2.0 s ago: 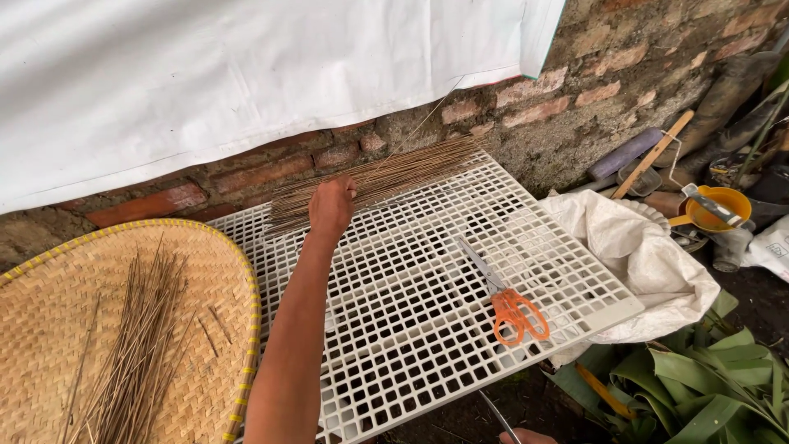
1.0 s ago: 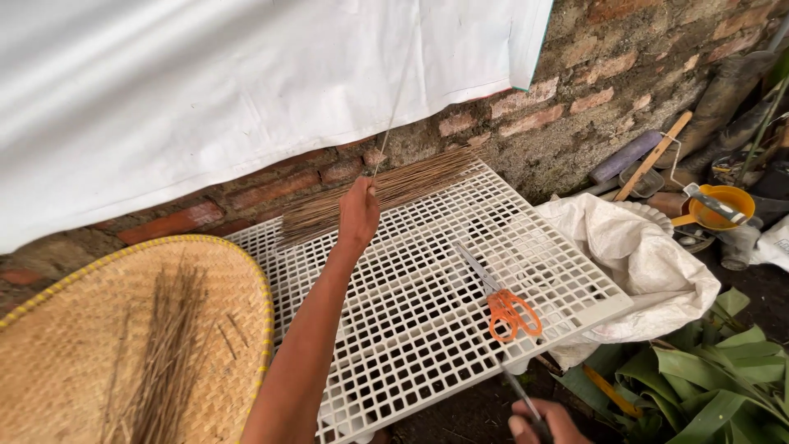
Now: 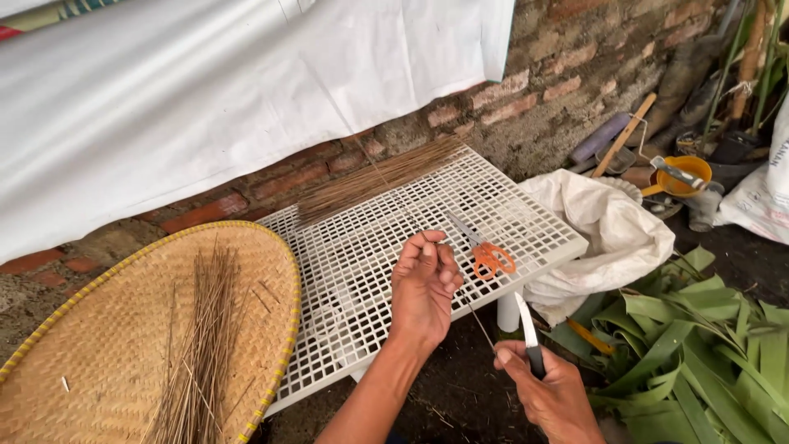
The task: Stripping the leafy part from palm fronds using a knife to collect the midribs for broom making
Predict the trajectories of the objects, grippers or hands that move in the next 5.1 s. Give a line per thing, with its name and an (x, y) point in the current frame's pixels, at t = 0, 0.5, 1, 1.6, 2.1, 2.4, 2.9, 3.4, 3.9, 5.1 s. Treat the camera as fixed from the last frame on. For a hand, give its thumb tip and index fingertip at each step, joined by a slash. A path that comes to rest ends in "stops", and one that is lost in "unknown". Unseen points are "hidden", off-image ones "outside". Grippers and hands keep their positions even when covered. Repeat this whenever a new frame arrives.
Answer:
small knife with black handle: (531, 342) (566, 346) (580, 363) (571, 355) (558, 343) (568, 361) (561, 359) (549, 367) (537, 369) (534, 384)
thin brown palm midrib: (402, 206) (432, 213) (394, 271) (368, 266) (372, 278) (401, 272) (419, 268) (429, 276) (431, 277) (437, 280)
left hand: (435, 243)/(440, 239) (448, 256)/(435, 244) (522, 341)/(523, 342) (515, 339)/(514, 346) (498, 338)/(495, 348) (499, 342)/(501, 357) (510, 344)/(511, 346) (512, 339)/(512, 355) (512, 343)/(514, 357) (507, 348)/(514, 363)
right hand: (501, 352)/(495, 359) (541, 355)/(538, 346) (539, 369)/(539, 349) (547, 365)/(537, 367) (524, 353)/(522, 360) (528, 369)/(520, 368) (541, 367)/(539, 341) (562, 383)/(537, 355) (545, 393)/(538, 370) (535, 392)/(520, 388)

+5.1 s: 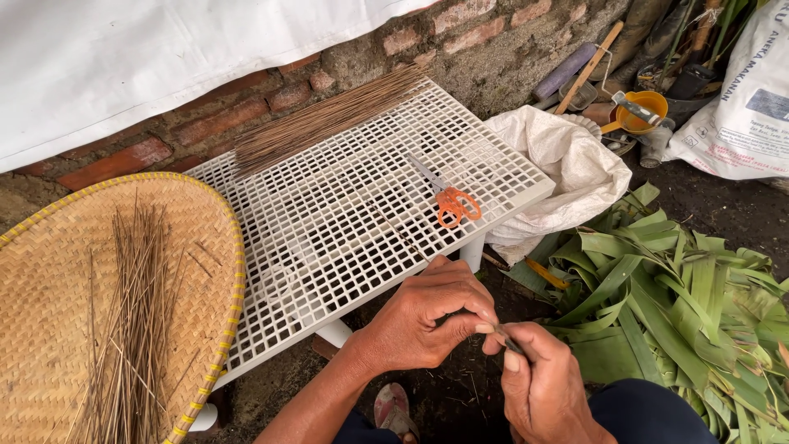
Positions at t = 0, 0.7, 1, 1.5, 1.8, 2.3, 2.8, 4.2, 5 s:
small knife with black handle: (507, 339) (506, 339) (507, 336) (505, 327) (510, 324) (510, 323) (508, 327) (538, 322) (523, 294)
thin brown palm midrib: (403, 241) (408, 233) (407, 233) (408, 233) (412, 231) (408, 234) (410, 238) (354, 212) (371, 218)
left hand: (486, 316)/(491, 328) (490, 316)/(490, 332) (488, 314)/(488, 329) (486, 308)/(489, 322) (490, 309)/(490, 319) (493, 307)/(490, 321) (491, 311)/(491, 326) (489, 306)/(495, 316) (476, 285)/(482, 296)
right hand: (508, 349)/(491, 342) (507, 348)/(488, 347) (508, 347)/(491, 351) (514, 349)/(507, 326) (514, 350)/(511, 320) (513, 349)/(514, 319) (512, 351)/(511, 324) (505, 321)/(502, 311) (494, 296)/(489, 301)

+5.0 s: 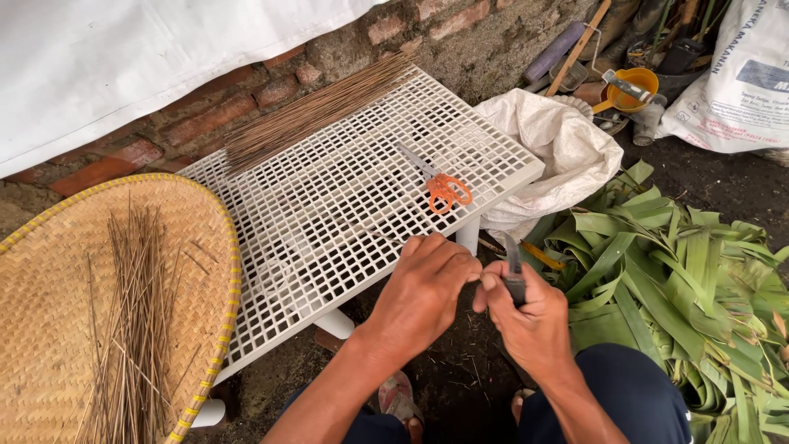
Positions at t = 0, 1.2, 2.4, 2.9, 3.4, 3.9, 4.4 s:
small knife with black handle: (514, 274) (494, 302) (495, 302) (496, 316) (495, 317) (495, 304) (497, 307)
thin brown palm midrib: (360, 206) (385, 225) (387, 224) stops
left hand: (467, 267)/(473, 277) (467, 281)/(472, 296) (468, 280)/(473, 296) (459, 292)/(478, 301) (467, 291)/(475, 300) (472, 282)/(473, 297) (469, 282)/(471, 301)
right hand: (486, 278)/(481, 283) (502, 323)/(498, 298) (504, 324)/(498, 299) (497, 324)/(487, 306) (497, 323)/(482, 317) (497, 313)/(482, 320) (498, 315)/(488, 315)

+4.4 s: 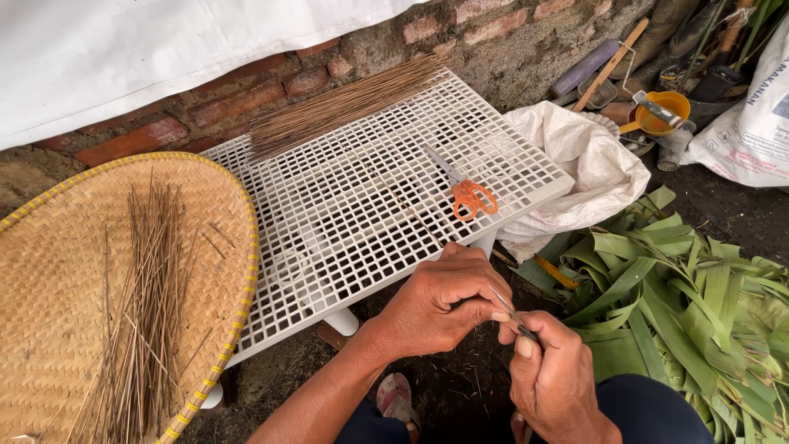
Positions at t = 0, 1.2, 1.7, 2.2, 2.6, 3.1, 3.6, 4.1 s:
small knife with black handle: (520, 326) (516, 319) (520, 317) (521, 316) (514, 330) (530, 313) stops
left hand: (505, 300)/(503, 320) (505, 296)/(505, 315) (510, 293)/(508, 313) (513, 297)/(510, 312) (498, 313)/(512, 316) (524, 298)/(521, 310) (521, 293)/(520, 314) (513, 288)/(516, 310)
right hand: (522, 335)/(508, 333) (517, 336)/(523, 313) (521, 334)/(530, 311) (521, 334)/(530, 311) (514, 337)/(507, 321) (533, 336)/(525, 315) (530, 330)/(518, 327) (526, 330)/(534, 308)

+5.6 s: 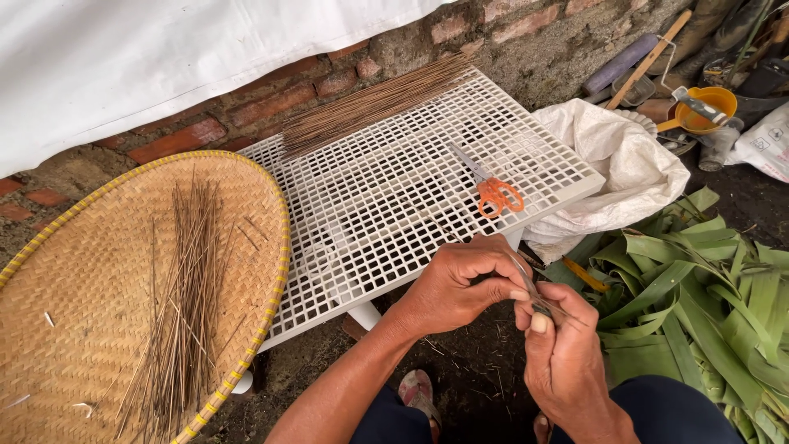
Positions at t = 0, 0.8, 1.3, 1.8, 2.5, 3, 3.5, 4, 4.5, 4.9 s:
thin brown palm midrib: (469, 243) (499, 283) (509, 282) (536, 301) (556, 298) (575, 301) (582, 301) (591, 301) (600, 299) (599, 301)
left hand: (522, 286)/(525, 294) (509, 292)/(513, 292) (508, 292)/(517, 279) (504, 292)/(512, 282) (507, 279)/(510, 271) (505, 273)/(508, 268) (503, 269)/(505, 268) (502, 268)/(502, 267) (498, 266)/(502, 255) (501, 267)/(499, 264)
right hand: (538, 320)/(546, 290) (532, 322)/(539, 295) (542, 316)/(534, 313) (530, 319)/(540, 291) (531, 313)/(539, 283) (529, 313)/(539, 297) (526, 310)/(534, 289) (525, 312)/(531, 289) (531, 308)/(540, 280) (527, 311)/(533, 285)

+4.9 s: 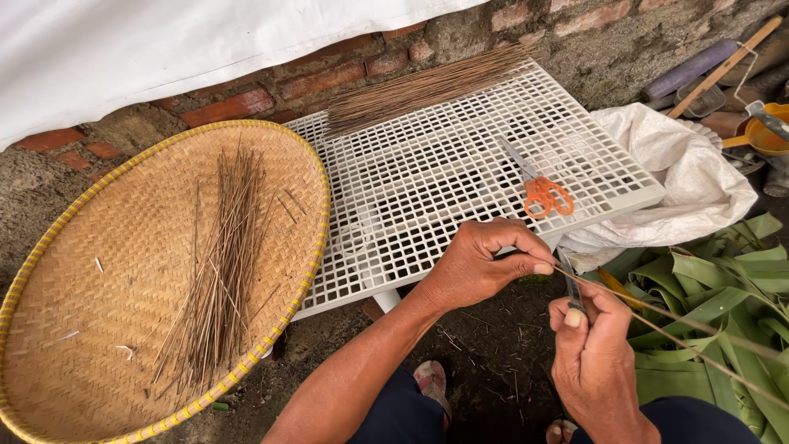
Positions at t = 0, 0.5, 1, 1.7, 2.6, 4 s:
thin brown palm midrib: (660, 314) (609, 339) (588, 357) (687, 308) (692, 299) (707, 298)
left hand: (552, 267)/(550, 264) (538, 255)/(535, 189) (561, 274)/(563, 282) (536, 266)/(534, 264) (537, 258)/(540, 251) (555, 261)/(554, 260)
right hand: (572, 315)/(581, 290) (579, 310)/(607, 280) (587, 303)/(614, 277) (592, 318)/(587, 299) (585, 312)/(582, 295) (583, 317)/(585, 293)

